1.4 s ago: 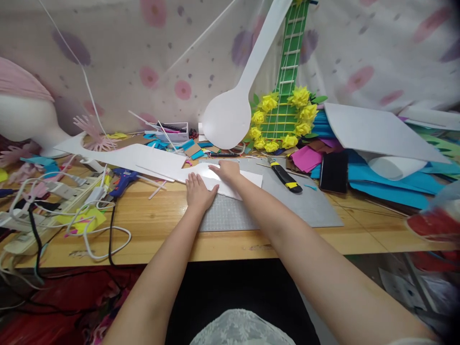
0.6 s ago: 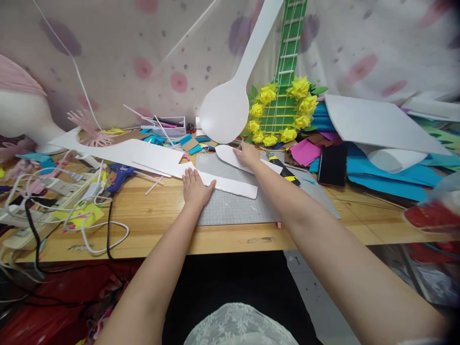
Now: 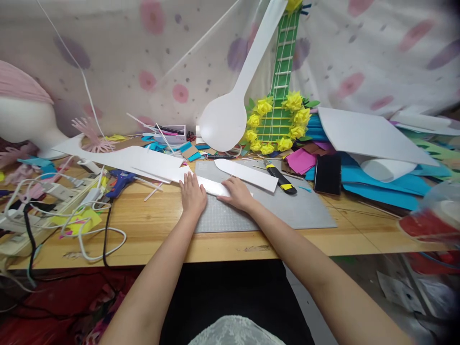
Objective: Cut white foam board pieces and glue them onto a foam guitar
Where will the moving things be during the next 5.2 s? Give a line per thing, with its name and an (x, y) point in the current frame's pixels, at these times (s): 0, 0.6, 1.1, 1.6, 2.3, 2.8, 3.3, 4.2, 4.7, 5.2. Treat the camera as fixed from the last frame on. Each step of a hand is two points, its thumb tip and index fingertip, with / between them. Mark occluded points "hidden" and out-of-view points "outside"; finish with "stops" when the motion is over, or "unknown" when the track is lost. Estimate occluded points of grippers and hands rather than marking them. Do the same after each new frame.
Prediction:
white foam strip with a pointed end: (247, 174) (247, 174) (247, 174) (247, 174) (247, 174) (247, 174) (247, 174) (247, 174) (244, 165) (317, 113)
long white foam offcut with a curved tail: (172, 177) (121, 117) (213, 182) (190, 167) (195, 166) (159, 162) (157, 167) stops
white guitar-shaped foam cutout: (234, 103) (234, 103) (234, 103) (234, 103) (234, 103) (234, 103) (233, 103) (225, 189) (224, 189) (231, 191)
black and yellow utility knife: (280, 179) (280, 179) (283, 177) (283, 176) (265, 180) (283, 173) hidden hidden (289, 177) (289, 177)
left hand: (200, 185)/(196, 175) (151, 154)/(147, 144) (210, 195)/(203, 176) (189, 177)/(178, 167) (191, 178)/(181, 165) (165, 166)/(145, 155) (192, 180)/(187, 173) (177, 184)/(169, 166) (195, 182)/(207, 173) (204, 191)/(206, 178)
right hand: (217, 198)/(220, 184) (246, 174)/(247, 165) (280, 175)/(279, 172) (274, 170)/(274, 176) (262, 173)/(257, 176) (279, 178)/(287, 174) (237, 134)/(238, 133) (254, 174)/(250, 165) (255, 181)/(246, 165) (279, 136)/(280, 132)

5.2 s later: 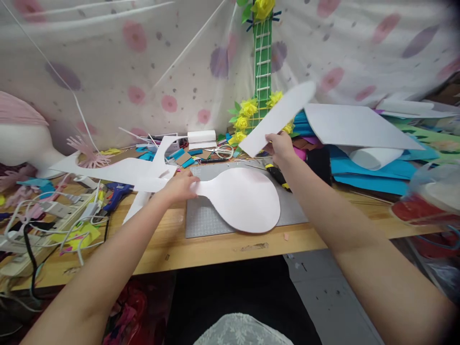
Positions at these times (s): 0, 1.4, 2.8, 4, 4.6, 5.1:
white foam strip with a pointed end: (277, 118) (201, 201) (195, 199) (197, 196) (197, 199) (203, 198)
white guitar-shaped foam cutout: (223, 194) (246, 183) stops
left hand: (198, 196)/(200, 183) (187, 219)/(185, 201) (169, 214)/(169, 202) (166, 197)/(164, 206) (165, 215)/(169, 215) (195, 215)/(194, 200)
right hand: (265, 136)/(266, 132) (222, 204)/(218, 185) (222, 198)/(218, 186) (230, 183)/(225, 181) (226, 187)/(224, 180) (223, 192)/(220, 187)

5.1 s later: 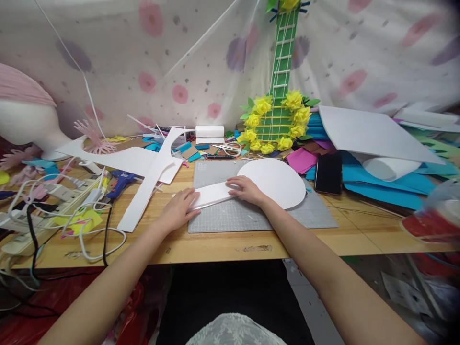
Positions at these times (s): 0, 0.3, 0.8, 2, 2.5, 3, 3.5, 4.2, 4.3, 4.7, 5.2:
white foam strip with a pointed end: (211, 194) (212, 194) (213, 186) (232, 195) (233, 191) (237, 192) (238, 191) (237, 189) (234, 179) (242, 177) (242, 177)
white guitar-shaped foam cutout: (254, 183) (255, 183) (263, 169) (187, 180) (178, 185) (182, 185) (182, 186) (187, 181) (187, 181) (202, 151) (201, 121)
left hand: (198, 210)/(198, 195) (197, 209)/(201, 199) (194, 196)/(195, 192) (238, 203)/(244, 196) (223, 195)/(223, 187) (227, 194)/(229, 188) (227, 194)/(230, 188) (215, 191)/(228, 181) (214, 191)/(224, 176) (177, 178)/(170, 161) (152, 191)/(148, 190)
right hand: (229, 190)/(225, 184) (226, 201)/(224, 185) (229, 180)/(225, 180) (246, 184)/(239, 181) (265, 187)/(259, 177) (265, 199)/(259, 182) (275, 193)/(264, 183) (258, 198)/(258, 181) (258, 195)/(259, 180) (270, 183)/(274, 169) (267, 176)/(275, 166)

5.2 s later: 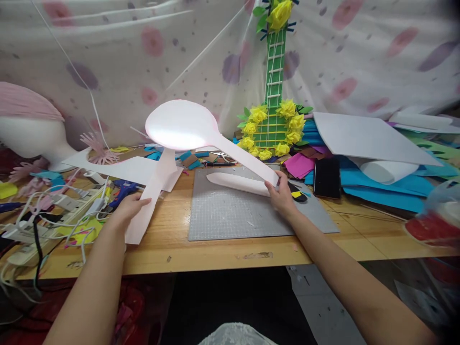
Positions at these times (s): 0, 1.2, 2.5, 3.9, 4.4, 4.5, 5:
long white foam offcut with a curved tail: (160, 177) (167, 175) (145, 150) (198, 149) (199, 150) (199, 150) (202, 152)
white guitar-shaped foam cutout: (200, 130) (142, 168) (129, 147) (194, 140) (195, 142) stops
black and yellow utility knife: (295, 193) (295, 193) (295, 193) (236, 209) (234, 206) (235, 206) (236, 203)
left hand: (154, 200)/(150, 198) (203, 190)/(195, 185) (203, 182)/(200, 180) (205, 175)/(209, 172) (206, 177)/(211, 172) (206, 177)/(212, 172) (210, 176)/(213, 171)
right hand: (266, 182)/(273, 171) (225, 210)/(229, 194) (229, 201)/(226, 200) (244, 215)/(237, 209) (236, 209)/(237, 207) (237, 208)/(238, 206) (239, 205)/(238, 203)

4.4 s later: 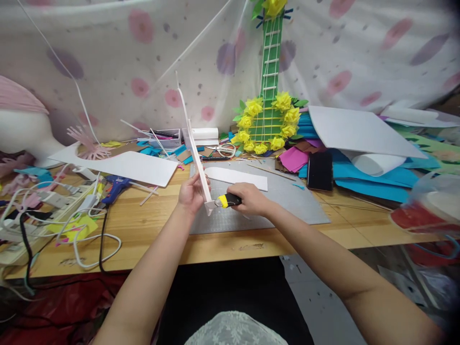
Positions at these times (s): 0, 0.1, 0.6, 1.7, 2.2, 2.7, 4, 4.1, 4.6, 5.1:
long white foam offcut with a curved tail: (193, 144) (193, 144) (196, 147) (208, 149) (211, 153) hidden (205, 147) (201, 148) stops
white guitar-shaped foam cutout: (189, 135) (190, 135) (192, 137) (203, 137) (207, 142) hidden (196, 116) (188, 119) (190, 117) (186, 124)
black and yellow utility knife: (229, 200) (230, 200) (231, 197) (231, 182) (232, 183) (233, 179) (268, 173) stops
left hand: (200, 172)/(206, 166) (201, 172)/(206, 166) (204, 170)/(208, 166) (214, 178)/(216, 172) (216, 182)/(218, 176) unknown
right hand: (231, 203)/(232, 202) (232, 202)/(233, 200) (233, 199)/(233, 197) (233, 185)/(234, 184) (232, 185)/(234, 185) (232, 182)/(234, 181) (211, 174)/(206, 173) (214, 172)/(207, 171) (214, 174)/(209, 169) (211, 173)/(206, 167)

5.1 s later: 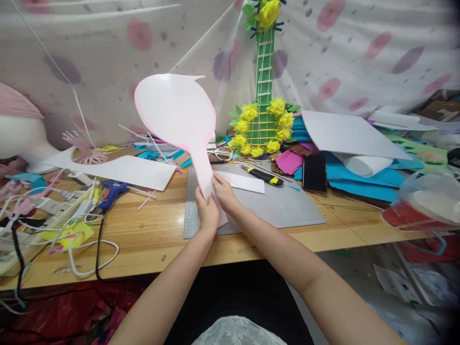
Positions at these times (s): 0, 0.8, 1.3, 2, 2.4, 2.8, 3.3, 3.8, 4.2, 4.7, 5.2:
long white foam offcut with a curved tail: (198, 153) (194, 143) (204, 143) (203, 148) (204, 148) (207, 149) (200, 151) (204, 134) (197, 174) (199, 184) (192, 179)
white guitar-shaped foam cutout: (185, 129) (202, 136) (214, 133) (211, 138) (211, 137) (213, 141) (202, 143) (208, 124) (208, 158) (209, 167) (205, 159)
left hand: (212, 194)/(205, 186) (196, 198)/(202, 190) (211, 196)/(208, 193) (210, 199)/(209, 194) (210, 200)/(208, 196) (211, 201)/(206, 196) (211, 183)/(212, 181) (189, 181)/(189, 176) (176, 194)/(176, 183) (179, 198)/(177, 187) (170, 195)/(168, 182)
right hand: (210, 177)/(205, 170) (198, 171)/(203, 175) (208, 169)/(211, 171) (207, 174)/(210, 171) (207, 175)/(210, 173) (208, 177)/(211, 175) (203, 180)/(206, 179) (203, 179)/(205, 176) (215, 186)/(216, 184) (250, 189)/(252, 175) (229, 168)/(228, 156)

